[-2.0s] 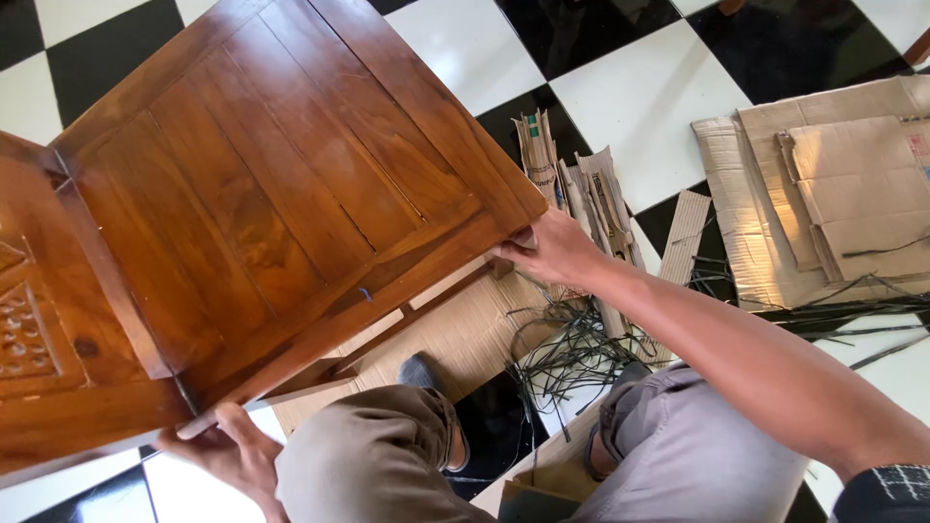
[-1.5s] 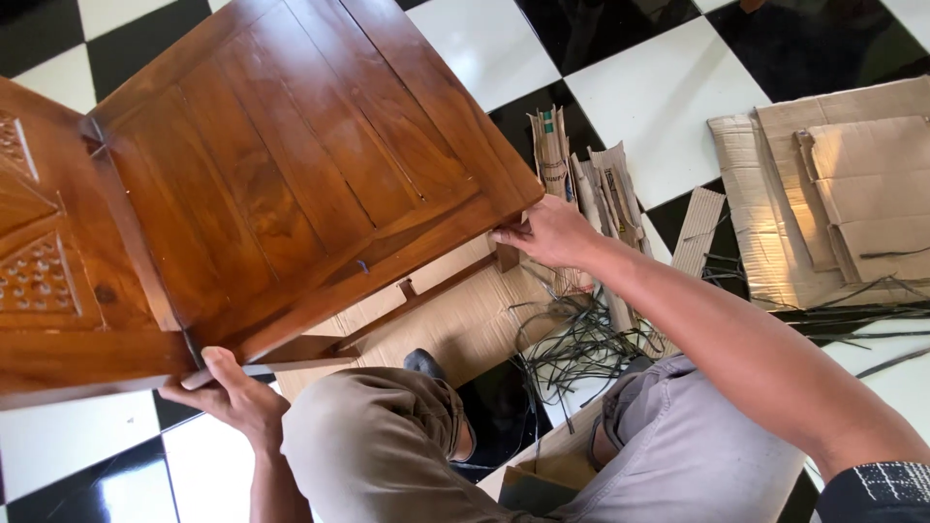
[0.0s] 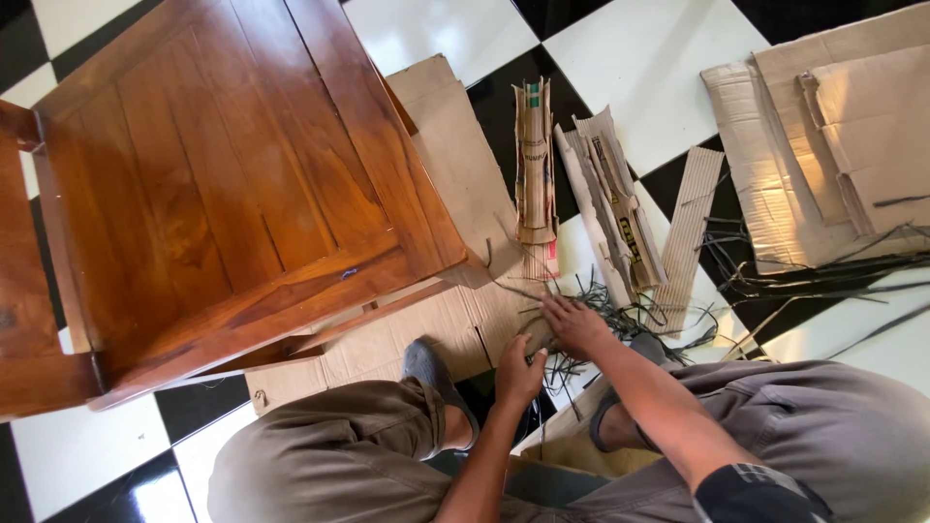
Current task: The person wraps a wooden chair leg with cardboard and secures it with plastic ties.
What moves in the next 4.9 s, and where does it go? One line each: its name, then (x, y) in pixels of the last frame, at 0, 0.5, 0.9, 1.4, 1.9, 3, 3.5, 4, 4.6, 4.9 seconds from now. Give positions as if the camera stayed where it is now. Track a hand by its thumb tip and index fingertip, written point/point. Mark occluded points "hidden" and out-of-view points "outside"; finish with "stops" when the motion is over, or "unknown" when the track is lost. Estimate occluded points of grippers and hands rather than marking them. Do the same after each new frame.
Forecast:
curved cardboard strip: (590, 212) (590, 212) (590, 212) (590, 212) (590, 212) (611, 182) (599, 185) (515, 258) (455, 268) (454, 270)
black plastic tie: (516, 291) (516, 291) (507, 294) (533, 285) (537, 323) (560, 357) (534, 300) hidden hidden hidden
left hand: (544, 351)/(531, 337) (554, 353)/(542, 339) (540, 352)/(534, 345) (534, 336)/(525, 332) (514, 322)/(521, 327) (554, 360)/(543, 345) (547, 309)/(524, 287) (504, 293)/(505, 280) (458, 281)/(445, 277) (483, 266)/(430, 256)
right hand: (554, 344)/(542, 305) (572, 324)/(578, 322) (523, 341)/(520, 305) (532, 294)/(542, 299) (542, 343)/(549, 345) (623, 241)/(643, 244) (595, 232)/(576, 243) (528, 261)/(523, 267) (472, 271)/(465, 243) (474, 278)/(468, 239)

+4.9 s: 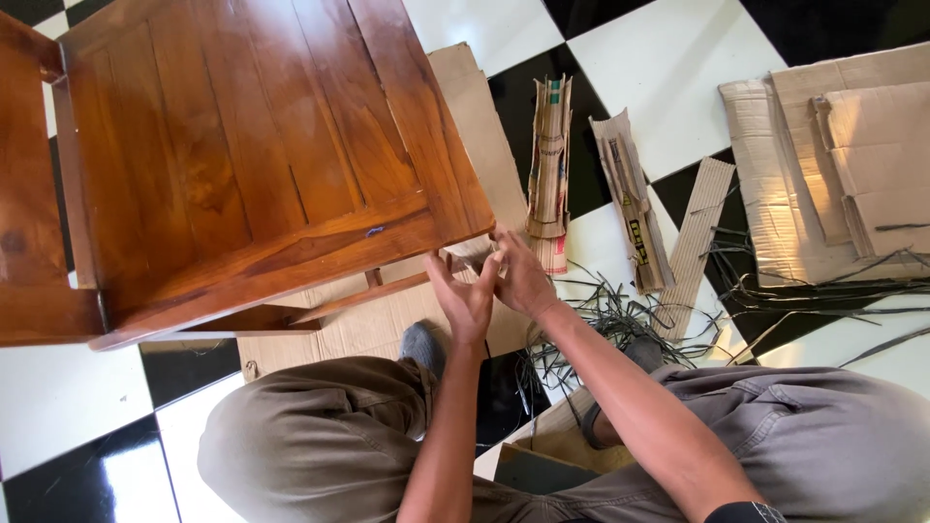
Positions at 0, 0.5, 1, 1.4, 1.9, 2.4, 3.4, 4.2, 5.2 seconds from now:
left hand: (499, 255)/(449, 240) (494, 251)/(473, 228) (509, 251)/(474, 216) (501, 256)/(467, 218) (503, 258)/(469, 222) (502, 249)/(465, 217) (497, 241)/(457, 204) (497, 244)/(459, 208) (501, 249)/(465, 213)
right hand: (487, 268)/(486, 229) (467, 273)/(473, 256) (458, 284)/(472, 246) (469, 288)/(480, 251) (485, 284)/(491, 250) (480, 288)/(486, 241) (586, 296)/(584, 289) (548, 332)/(545, 316) (586, 300)/(577, 279)

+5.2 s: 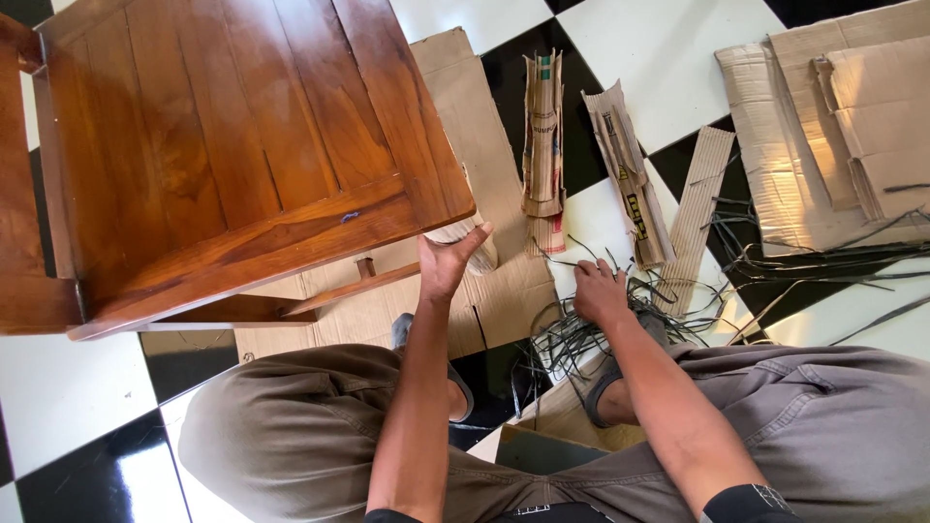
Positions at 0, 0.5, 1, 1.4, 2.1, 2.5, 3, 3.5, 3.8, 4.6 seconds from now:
black plastic tie: (567, 264) (547, 284) (540, 283) (544, 232) (513, 214) (485, 225) (460, 232) (468, 228) (466, 229) (468, 239)
left hand: (496, 239)/(460, 204) (493, 237)/(456, 199) (495, 238)/(456, 197) (500, 234)/(465, 195) (506, 231)/(463, 193) (502, 233)/(461, 194) (417, 249)/(411, 260) (444, 233)/(438, 216) (361, 251)/(366, 248) (453, 249)/(457, 257)
right hand: (585, 289)/(575, 269) (579, 280)/(574, 278) (558, 307)/(548, 292) (547, 217)/(537, 207) (493, 205)/(485, 191) (465, 241)/(457, 197) (437, 252)/(448, 201) (440, 246)/(452, 195) (452, 240)/(465, 201) (478, 242)/(495, 244)

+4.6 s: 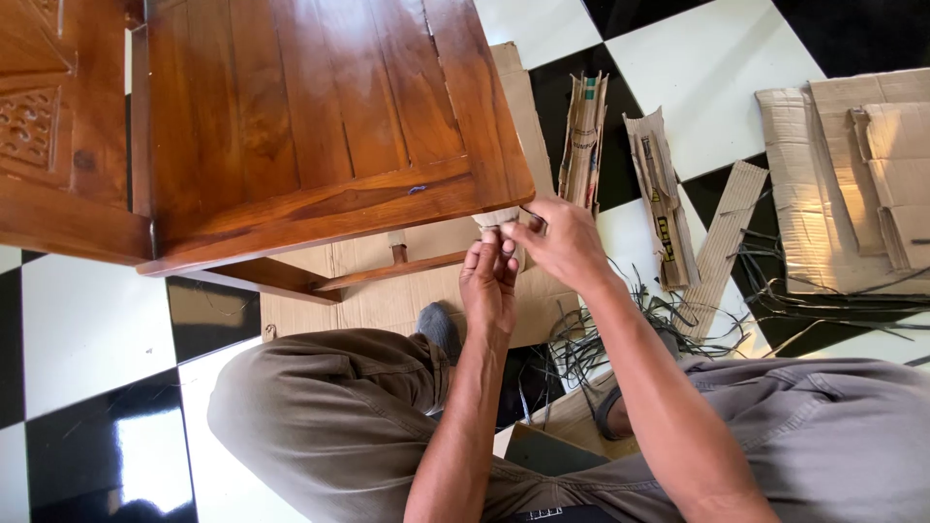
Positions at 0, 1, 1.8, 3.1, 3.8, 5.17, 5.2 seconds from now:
left hand: (487, 233)/(490, 240) (517, 222)/(515, 231) (536, 250)/(541, 241) (527, 238)/(530, 233) (522, 233)/(522, 242) (505, 232)/(510, 232) (505, 232)/(509, 232)
right hand: (512, 228)/(527, 232) (533, 250)/(527, 242) (519, 233)/(515, 225) (534, 217)/(517, 211) (540, 226)/(516, 214) (530, 221)/(530, 219) (530, 221)/(530, 218)

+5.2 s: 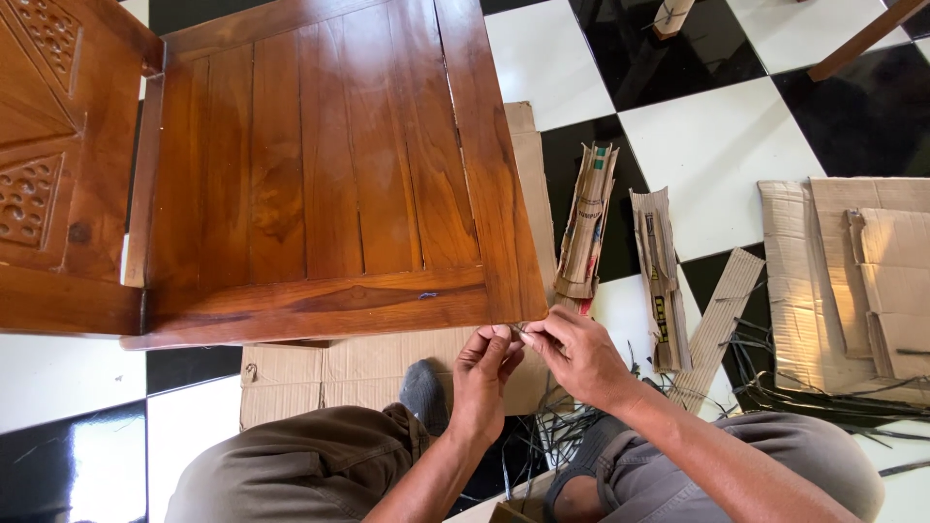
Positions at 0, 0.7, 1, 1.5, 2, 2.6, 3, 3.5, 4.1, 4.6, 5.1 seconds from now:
black plastic tie: (516, 331) (516, 332) (521, 336) (530, 330) (520, 323) (520, 325) (525, 321) (527, 318) (530, 322) (536, 316) (529, 320)
left hand: (502, 337)/(507, 336) (520, 348)/(516, 332) (525, 349)/(524, 341) (521, 346)/(524, 350) (497, 334)/(502, 342) (516, 346)/(532, 334) (516, 347)/(523, 345) (515, 341)/(530, 335) (536, 341)/(543, 330) stops
right hand: (531, 338)/(532, 335) (535, 338)/(528, 332) (539, 340)/(531, 334) (546, 336)/(549, 333) (554, 303)/(555, 300) (552, 315)/(549, 319) (554, 318)/(556, 330) (552, 297)/(546, 285) (539, 344)/(535, 337) (553, 316)/(554, 306) (545, 320)/(547, 325)

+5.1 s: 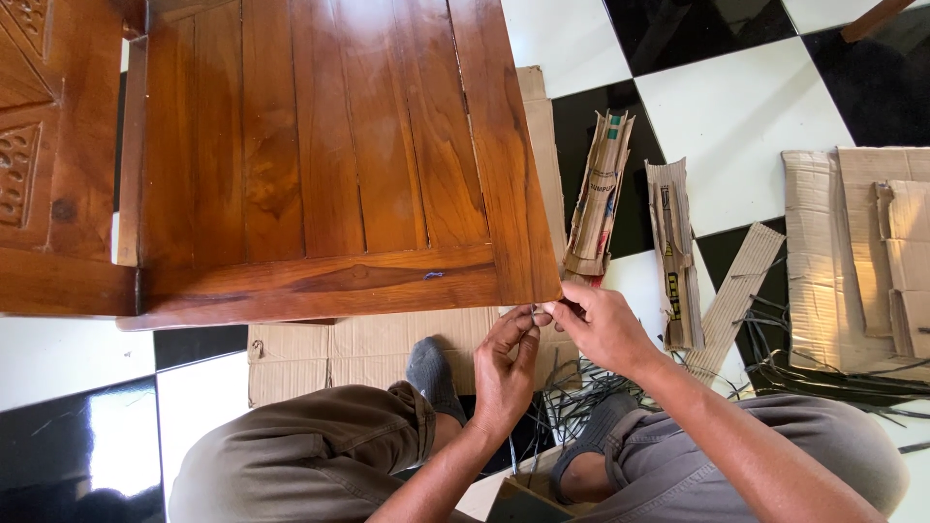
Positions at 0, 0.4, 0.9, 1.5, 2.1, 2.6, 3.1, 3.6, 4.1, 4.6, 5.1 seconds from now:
left hand: (537, 334)/(548, 321) (534, 337)/(542, 329) (530, 339)/(537, 326) (535, 343)/(538, 329) (539, 345)/(542, 333) (534, 340)/(542, 321) (524, 312)/(534, 316) (531, 314)/(534, 320) (529, 314)/(532, 320) (530, 315)/(534, 326) (530, 322)/(531, 316)
right hand: (551, 311)/(554, 317) (545, 315)/(536, 320) (527, 323)/(526, 315) (528, 317)/(536, 297) (541, 312)/(539, 303) (549, 317)/(534, 295) (542, 308)/(549, 316) (545, 309)/(551, 313) (542, 310)/(547, 314) (543, 316)/(539, 316) (543, 318)/(541, 321)

